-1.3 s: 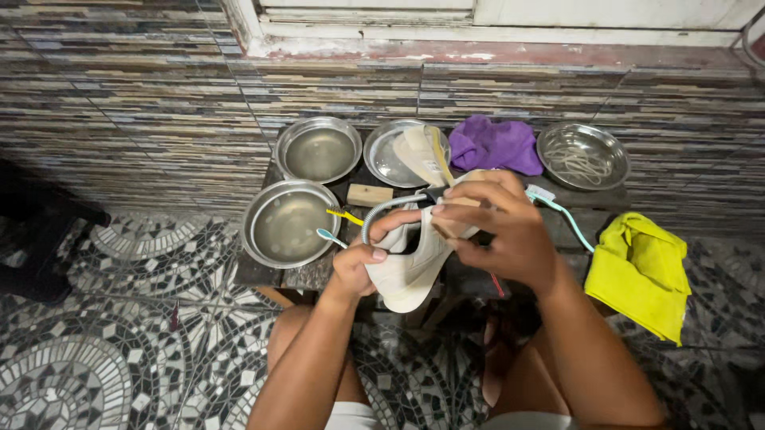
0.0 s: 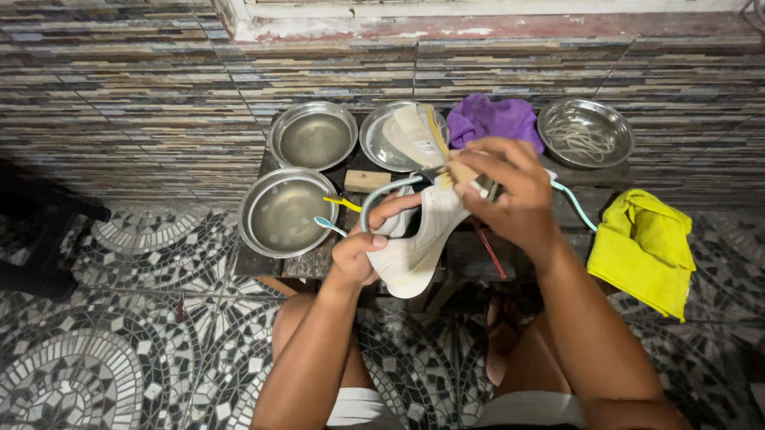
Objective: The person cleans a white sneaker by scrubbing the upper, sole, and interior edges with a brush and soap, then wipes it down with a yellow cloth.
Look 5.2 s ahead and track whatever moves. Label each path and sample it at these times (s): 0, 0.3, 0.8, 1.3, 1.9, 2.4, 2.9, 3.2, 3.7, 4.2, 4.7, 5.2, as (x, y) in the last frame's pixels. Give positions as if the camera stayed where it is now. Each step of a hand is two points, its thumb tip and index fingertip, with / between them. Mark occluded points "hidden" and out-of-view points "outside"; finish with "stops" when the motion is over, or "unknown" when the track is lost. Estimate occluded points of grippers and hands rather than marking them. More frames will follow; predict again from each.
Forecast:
white sneaker: (428, 229) (424, 233) (430, 230) (429, 228) (432, 226) (413, 215) (409, 207) (407, 205) (410, 208) (409, 209) (413, 216) (423, 223)
wooden scrub brush with yellow bristles: (466, 177) (456, 193) (471, 188) (464, 186) (480, 181) (450, 200) (458, 190) (454, 189) (470, 173) (449, 182) (464, 181) (518, 165)
left hand: (381, 259)/(425, 205) (373, 249)/(418, 196) (371, 245)/(416, 199) (376, 248)/(416, 199) (376, 248)/(421, 200) (355, 235)/(405, 189) (345, 227)/(397, 181) (344, 221)/(393, 179) (345, 223)/(393, 179) (351, 229)/(394, 183) (358, 232)/(405, 187) (341, 223)/(400, 198)
right hand: (457, 202)/(457, 172) (441, 217)/(439, 190) (456, 210)/(456, 185) (440, 214)/(448, 181) (454, 211)/(454, 184) (438, 242)/(433, 220) (434, 245)/(429, 224) (437, 231)/(432, 208) (447, 214)/(445, 191) (424, 226)/(433, 197) (443, 225)/(440, 197) (514, 192)/(533, 159)

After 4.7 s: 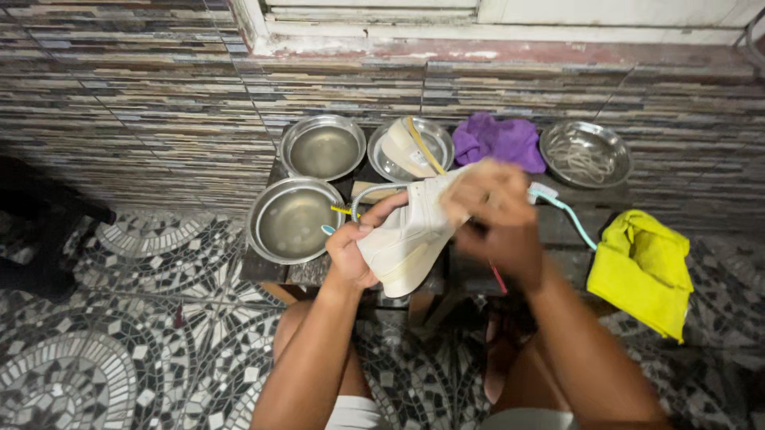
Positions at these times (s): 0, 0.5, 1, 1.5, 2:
white sneaker: (418, 227) (428, 234) (417, 244) (426, 245) (442, 228)
wooden scrub brush with yellow bristles: (469, 193) (521, 180) (459, 217) (463, 210) (482, 189)
left hand: (364, 240)/(411, 199) (349, 231)/(406, 209) (364, 244)/(419, 214) (373, 257)/(420, 218) (398, 276)/(432, 215)
right hand: (448, 235)/(446, 209) (516, 205)/(535, 175) (453, 259)/(446, 247) (451, 239)/(449, 209) (477, 215)/(480, 187)

